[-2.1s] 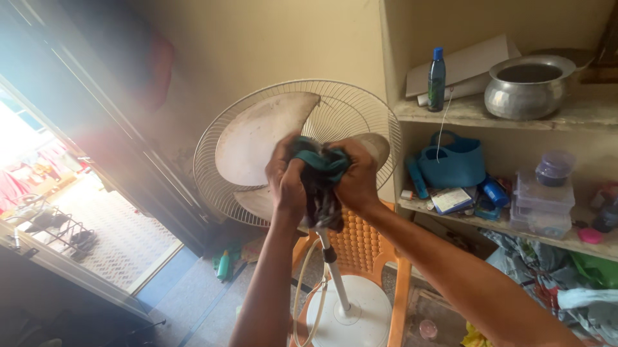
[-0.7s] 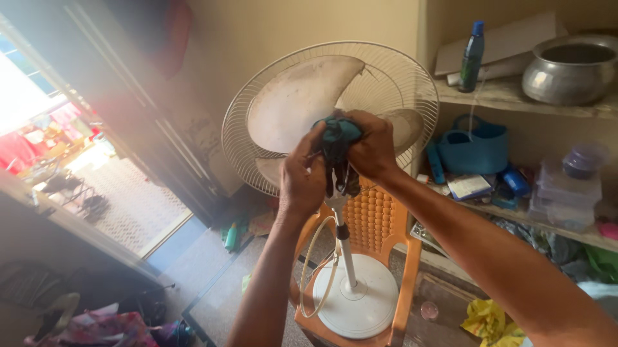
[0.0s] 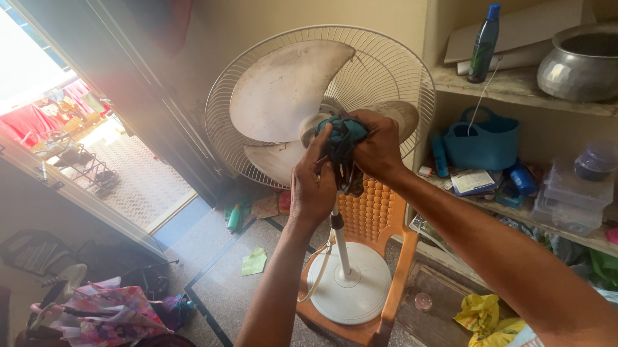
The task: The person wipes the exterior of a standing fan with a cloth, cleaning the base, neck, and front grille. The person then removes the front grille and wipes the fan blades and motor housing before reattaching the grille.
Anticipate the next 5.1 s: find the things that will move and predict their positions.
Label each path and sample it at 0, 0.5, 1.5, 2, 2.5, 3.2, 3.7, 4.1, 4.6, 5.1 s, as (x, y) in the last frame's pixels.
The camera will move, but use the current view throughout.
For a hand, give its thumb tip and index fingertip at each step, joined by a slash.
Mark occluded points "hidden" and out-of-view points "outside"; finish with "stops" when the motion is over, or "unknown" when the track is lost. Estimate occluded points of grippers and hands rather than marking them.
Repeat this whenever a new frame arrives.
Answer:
teal checked cloth: (342, 143) (341, 147) (338, 156) (339, 154) (340, 148) (339, 139) (329, 137) (331, 138) (333, 137) (326, 123)
white three-blade fan rotor: (317, 127) (317, 127) (317, 127) (317, 127) (317, 127) (317, 114) (314, 112) (316, 113) (316, 112) (304, 103)
left hand: (325, 166)/(327, 123) (320, 179)/(322, 145) (338, 184)/(318, 144) (335, 194)/(317, 150) (327, 191)/(317, 148) (312, 159)/(307, 148) (321, 149)/(312, 127) (317, 152)/(311, 139) (314, 149)/(312, 136) (306, 135)/(308, 123)
right hand: (334, 130)/(338, 128) (337, 128)/(339, 126) (334, 138)/(333, 130) (336, 139)/(333, 128) (339, 130)/(335, 123) (349, 122)/(347, 113) (333, 138)/(336, 122) (338, 140)/(345, 128) (342, 139)/(347, 124) (330, 125)/(342, 113)

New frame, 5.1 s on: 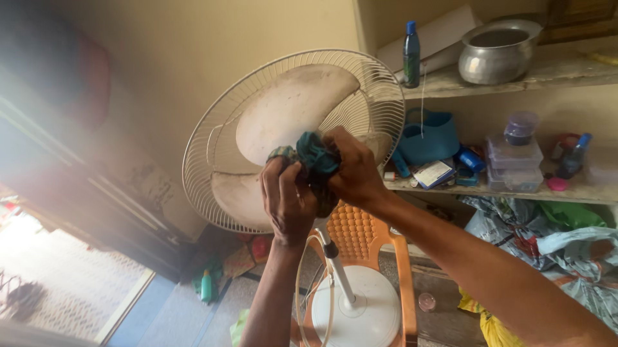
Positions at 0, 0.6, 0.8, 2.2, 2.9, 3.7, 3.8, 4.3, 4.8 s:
teal checked cloth: (313, 159) (288, 160) (275, 153) (300, 132) (310, 134) (328, 133) (337, 129) (338, 130) (331, 123)
white three-blade fan rotor: (295, 149) (291, 142) (284, 136) (299, 125) (301, 129) (314, 124) (316, 126) (316, 128) (312, 118)
left hand: (295, 176)/(295, 165) (312, 175)/(276, 154) (304, 166)/(273, 150) (289, 154)/(271, 117) (306, 164)/(288, 117) (343, 163)/(303, 109) (330, 150)/(301, 106) (330, 157)/(308, 110) (332, 149)/(303, 93)
right hand: (317, 160)/(327, 146) (308, 186)/(300, 141) (315, 173)/(296, 144) (296, 149)/(328, 112) (323, 166)/(343, 120) (325, 146)/(364, 104) (337, 138)/(394, 100) (331, 140)/(388, 104) (325, 135)/(385, 95)

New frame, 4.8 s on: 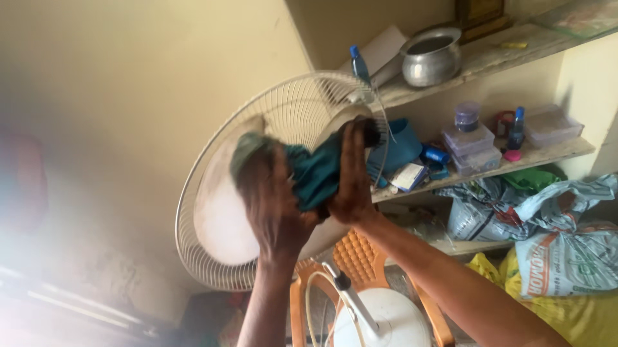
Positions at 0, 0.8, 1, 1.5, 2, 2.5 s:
teal checked cloth: (311, 169) (299, 183) (292, 180) (313, 201) (321, 214) (318, 209)
white three-blade fan rotor: (293, 171) (283, 187) (282, 182) (285, 185) (293, 196) (289, 196)
left hand: (319, 193)/(277, 149) (297, 199)/(278, 166) (290, 198)/(279, 170) (313, 219)/(297, 192) (324, 229)/(311, 203) (317, 221)/(300, 198)
right hand: (307, 181)/(353, 130) (297, 208)/(309, 165) (299, 208)/(299, 174) (325, 209)/(322, 188) (342, 236)/(320, 205) (335, 229)/(330, 187)

